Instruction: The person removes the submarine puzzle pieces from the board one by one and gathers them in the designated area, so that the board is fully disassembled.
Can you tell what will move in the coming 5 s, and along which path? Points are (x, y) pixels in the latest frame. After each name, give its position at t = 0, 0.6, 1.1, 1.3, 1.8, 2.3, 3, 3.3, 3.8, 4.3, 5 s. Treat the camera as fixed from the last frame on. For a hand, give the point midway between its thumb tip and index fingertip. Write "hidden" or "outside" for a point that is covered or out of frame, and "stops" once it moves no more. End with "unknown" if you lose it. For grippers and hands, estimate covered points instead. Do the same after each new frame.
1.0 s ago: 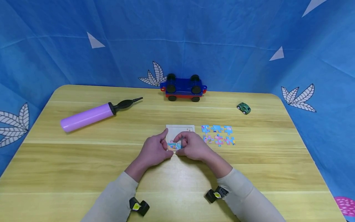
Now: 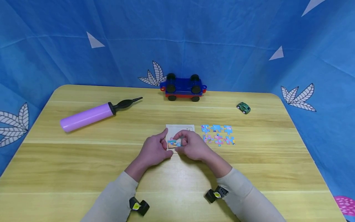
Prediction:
blue and orange corner puzzle piece: (174, 144) (179, 144) (194, 152) (200, 153) (207, 153) (208, 153) (209, 153) (208, 151) hidden hidden hidden
right hand: (176, 144) (182, 145) (197, 153) (203, 154) (210, 154) (211, 153) (210, 153) (206, 150) (189, 146) (185, 145) (185, 146)

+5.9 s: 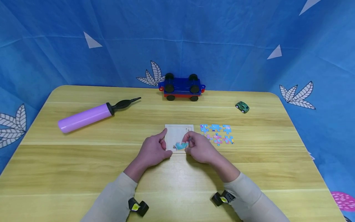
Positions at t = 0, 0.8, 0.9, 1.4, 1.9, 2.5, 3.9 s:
light blue edge puzzle piece: (180, 146) (180, 144) (180, 143) (179, 143) (182, 145) (201, 147) (220, 152)
right hand: (185, 146) (184, 144) (184, 144) (183, 143) (186, 144) (205, 147) (224, 152)

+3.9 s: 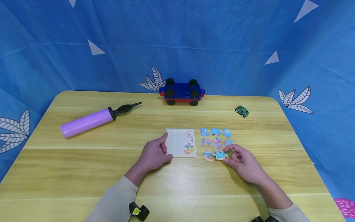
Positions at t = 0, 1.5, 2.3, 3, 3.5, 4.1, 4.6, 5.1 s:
yellow-orange corner puzzle piece: (189, 150) (189, 150) (189, 150) (190, 149) (188, 147) (188, 147) (194, 149) (207, 152)
right hand: (223, 155) (223, 156) (204, 152) (191, 149) (189, 147) (189, 147) (196, 150) (209, 152)

